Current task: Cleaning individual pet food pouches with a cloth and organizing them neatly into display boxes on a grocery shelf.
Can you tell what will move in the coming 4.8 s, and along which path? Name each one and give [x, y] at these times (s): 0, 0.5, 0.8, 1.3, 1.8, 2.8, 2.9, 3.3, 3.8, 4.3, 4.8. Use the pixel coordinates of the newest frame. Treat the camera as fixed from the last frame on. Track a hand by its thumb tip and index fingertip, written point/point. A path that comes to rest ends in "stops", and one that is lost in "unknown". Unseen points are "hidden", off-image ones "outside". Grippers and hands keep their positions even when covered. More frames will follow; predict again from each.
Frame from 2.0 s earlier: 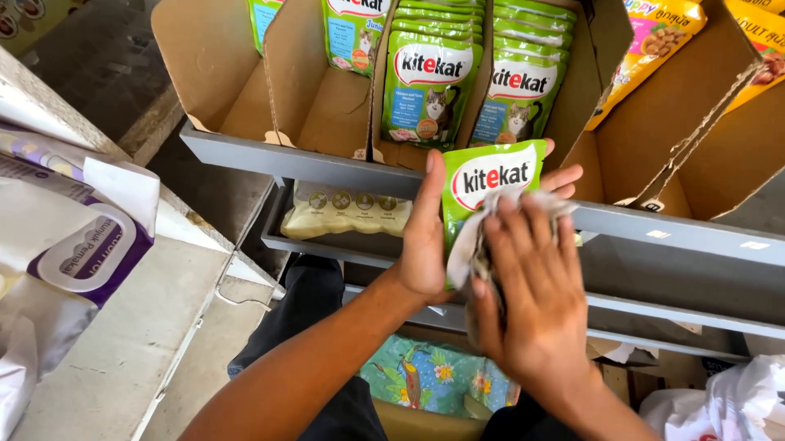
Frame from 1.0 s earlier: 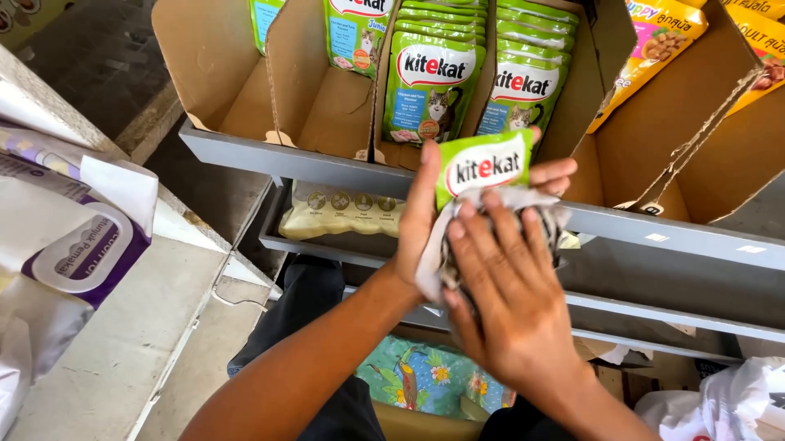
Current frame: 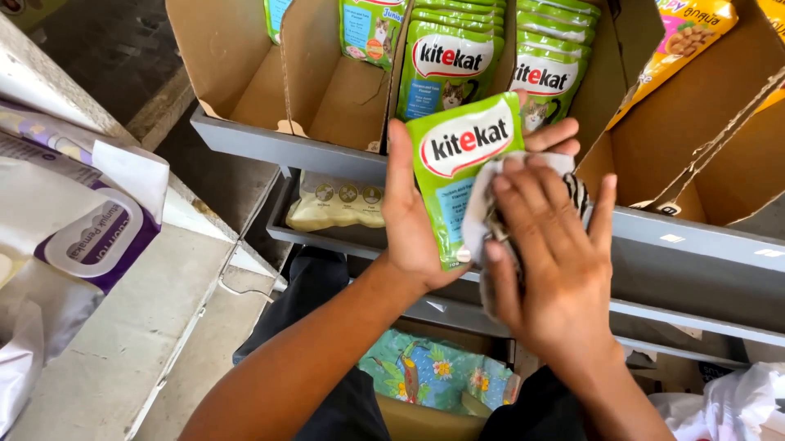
green Kitekat Junior pouch: [466, 178] [469, 167] [478, 157] [474, 172] [470, 179] [451, 180] [455, 182] [449, 179] stops
striped black and white cloth: [515, 223] [499, 221] [500, 217] [485, 245] [498, 230] [498, 252] [496, 256] [490, 268] [488, 269] [490, 257] [671, 250]
left hand: [396, 116]/[529, 92] [391, 122]/[527, 104] [414, 140]/[497, 137] [434, 143]/[532, 118] [420, 138]/[535, 120] [377, 126]/[480, 92] [383, 130]/[489, 96] [373, 127]/[479, 91] [372, 130]/[483, 90] [363, 131]/[471, 88] [373, 126]/[481, 82]
right hand: [490, 240]/[500, 180] [454, 269]/[465, 208] [454, 257]/[462, 193] [442, 289]/[440, 233] [481, 254]/[489, 198] [492, 277]/[505, 220] [478, 289]/[495, 235] [489, 287]/[501, 235] [483, 290]/[495, 243] [486, 282]/[498, 226] [666, 257]/[719, 297]

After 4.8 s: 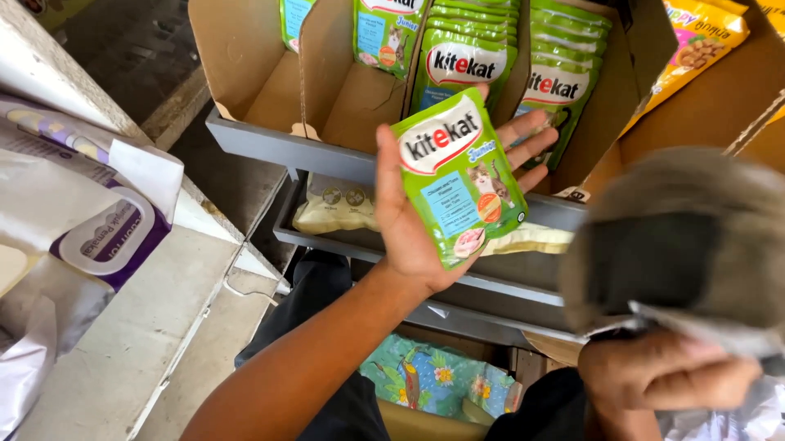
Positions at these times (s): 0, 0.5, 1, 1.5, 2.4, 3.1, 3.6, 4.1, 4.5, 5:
green Kitekat Junior pouch: [459, 176] [481, 164] [481, 170] [481, 175] hidden [500, 190] [498, 189] [509, 160] [500, 161] [487, 162]
striped black and white cloth: [675, 251] [482, 245] [550, 195] [524, 217] [534, 202] [534, 286] [576, 272] [498, 234] [511, 212] [520, 205]
left hand: [379, 127]/[486, 85] [422, 132]/[569, 153] [499, 231]/[504, 187] [463, 178]/[525, 157] [478, 194]/[530, 146] [493, 206]/[485, 94] [480, 174]/[554, 126] [470, 156]/[551, 127] [470, 204]/[468, 154] [412, 153]/[521, 160]
right hand: [670, 258]/[724, 298] [428, 314]/[451, 231] [485, 243]/[515, 165] [471, 263]/[503, 192] [486, 255]/[512, 163] [476, 286]/[540, 229] [629, 255]/[608, 237] [469, 288]/[475, 210] [461, 268]/[466, 192] [479, 249]/[504, 171]

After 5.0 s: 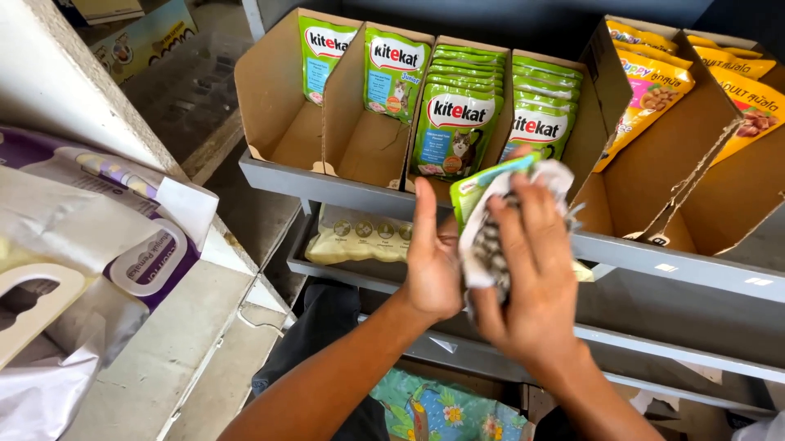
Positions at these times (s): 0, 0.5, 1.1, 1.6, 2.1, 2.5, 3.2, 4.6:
green Kitekat Junior pouch: [481, 196] [477, 193] [475, 202] [486, 192] [465, 229] [476, 198] [465, 198] [473, 187]
striped black and white cloth: [509, 230] [488, 245] [504, 234] [486, 248] [511, 216] [479, 255] [492, 235] [475, 244]
left hand: [417, 189]/[509, 194] [440, 181]/[524, 173] [404, 185]/[505, 174] [420, 194]/[522, 174] [422, 197]/[517, 178] [424, 181]/[519, 164] [453, 195]/[498, 144] [428, 177]/[498, 149]
right hand: [476, 270]/[493, 202] [463, 292]/[462, 224] [486, 283]/[491, 209] [456, 300]/[459, 229] [486, 257]/[495, 190] [456, 299]/[459, 230] [471, 277]/[475, 208] [453, 292]/[455, 219]

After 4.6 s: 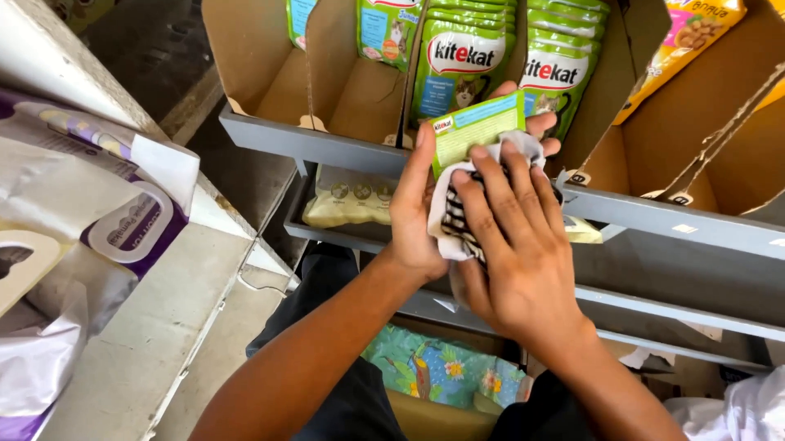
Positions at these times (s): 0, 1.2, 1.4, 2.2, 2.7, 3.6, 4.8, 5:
green Kitekat Junior pouch: [481, 137] [464, 164] [479, 129] [544, 185] [499, 214] [339, 158] outside outside
striped black and white cloth: [481, 202] [599, 243] [492, 191] [533, 270] [563, 277] [479, 202] stops
left hand: [429, 125]/[511, 90] [412, 120]/[484, 68] [404, 143]/[523, 137] [512, 180]/[506, 97] [490, 207]/[493, 181] [321, 147]/[329, 126] outside outside
right hand: [456, 255]/[459, 174] [574, 281]/[590, 238] [438, 270]/[466, 159] [557, 238]/[553, 203] [583, 263]/[593, 243] [457, 212]/[500, 150] [454, 224]/[503, 158] [453, 221]/[502, 155]

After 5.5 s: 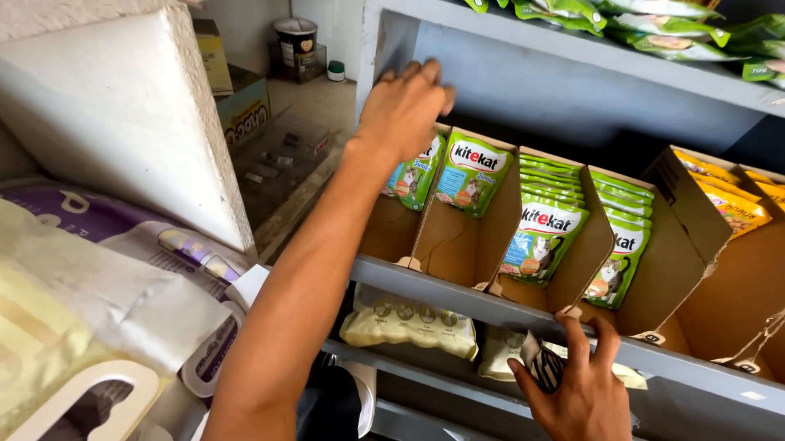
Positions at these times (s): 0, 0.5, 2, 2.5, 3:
green Kitekat Junior pouch: [415, 169] [402, 157] hidden [530, 158] [530, 158]
striped black and white cloth: [545, 363] [534, 366] hidden hidden [523, 347]
left hand: [407, 121]/[435, 114] [394, 204]/[405, 194] outside outside outside

